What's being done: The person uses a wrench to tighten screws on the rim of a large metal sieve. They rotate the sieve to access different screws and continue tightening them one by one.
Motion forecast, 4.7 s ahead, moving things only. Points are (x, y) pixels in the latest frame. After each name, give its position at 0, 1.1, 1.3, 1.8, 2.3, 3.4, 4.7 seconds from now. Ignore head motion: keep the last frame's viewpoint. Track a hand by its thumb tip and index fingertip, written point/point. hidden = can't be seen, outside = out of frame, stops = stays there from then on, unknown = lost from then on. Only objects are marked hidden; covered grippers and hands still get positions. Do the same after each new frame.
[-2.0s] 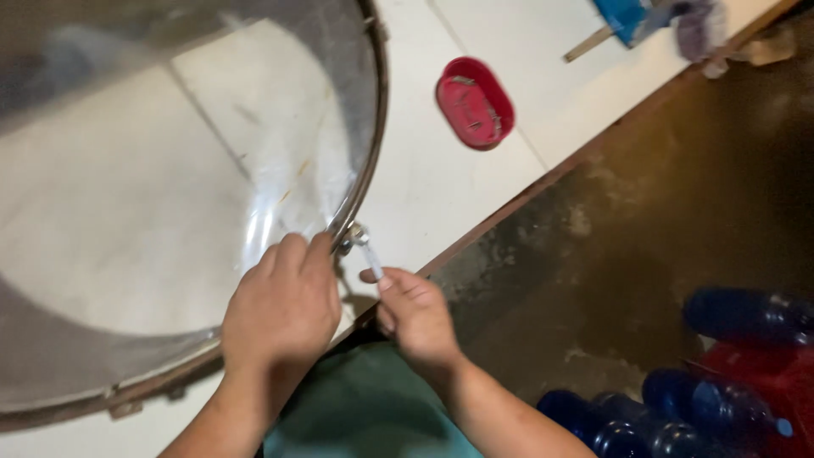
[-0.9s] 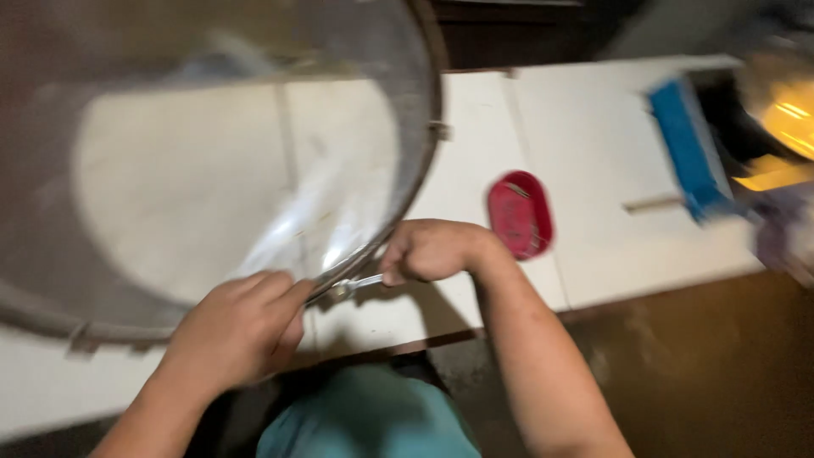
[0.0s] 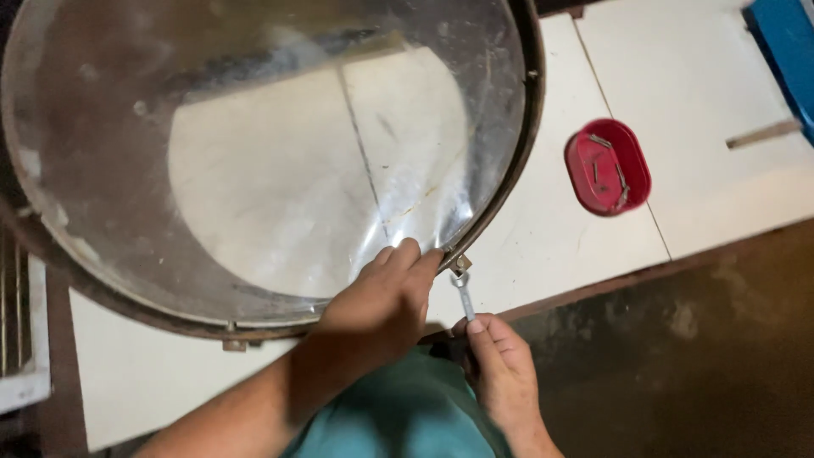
small silver wrench: (468, 307) (488, 300) (488, 263) (500, 304) (455, 299) (490, 297) (500, 265)
left hand: (413, 293)/(438, 283) (424, 291)/(432, 272) (413, 298)/(431, 267) (427, 278)/(430, 277) (421, 288)/(432, 265) (404, 303)/(424, 285) (426, 282)/(436, 263)
right hand: (474, 322)/(458, 335) (494, 310)/(482, 320) (520, 254)/(510, 270) (512, 315)/(516, 338) (450, 318)/(440, 338) (508, 311)/(512, 334) (528, 263)/(515, 271)

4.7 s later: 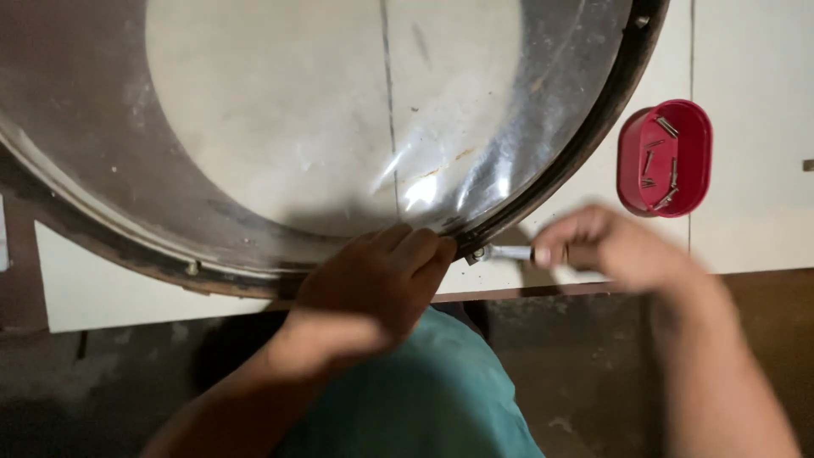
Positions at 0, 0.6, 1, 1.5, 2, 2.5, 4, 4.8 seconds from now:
small silver wrench: (514, 253) (523, 240) (527, 253) (534, 278) (534, 278) (520, 250) (521, 294) (468, 296)
left hand: (431, 272)/(448, 251) (410, 284)/(441, 260) (391, 282)/(400, 257) (393, 278)/(394, 266) (396, 278)/(401, 265) (383, 279)/(398, 269) (375, 285)/(414, 254) (365, 286)/(413, 252)
right hand: (546, 261)/(529, 265) (525, 247)/(518, 257) (497, 256)/(512, 234) (450, 236)/(474, 244) (465, 237)/(470, 244) (523, 258)/(540, 251) (515, 323)/(494, 330) (463, 329)/(449, 326)

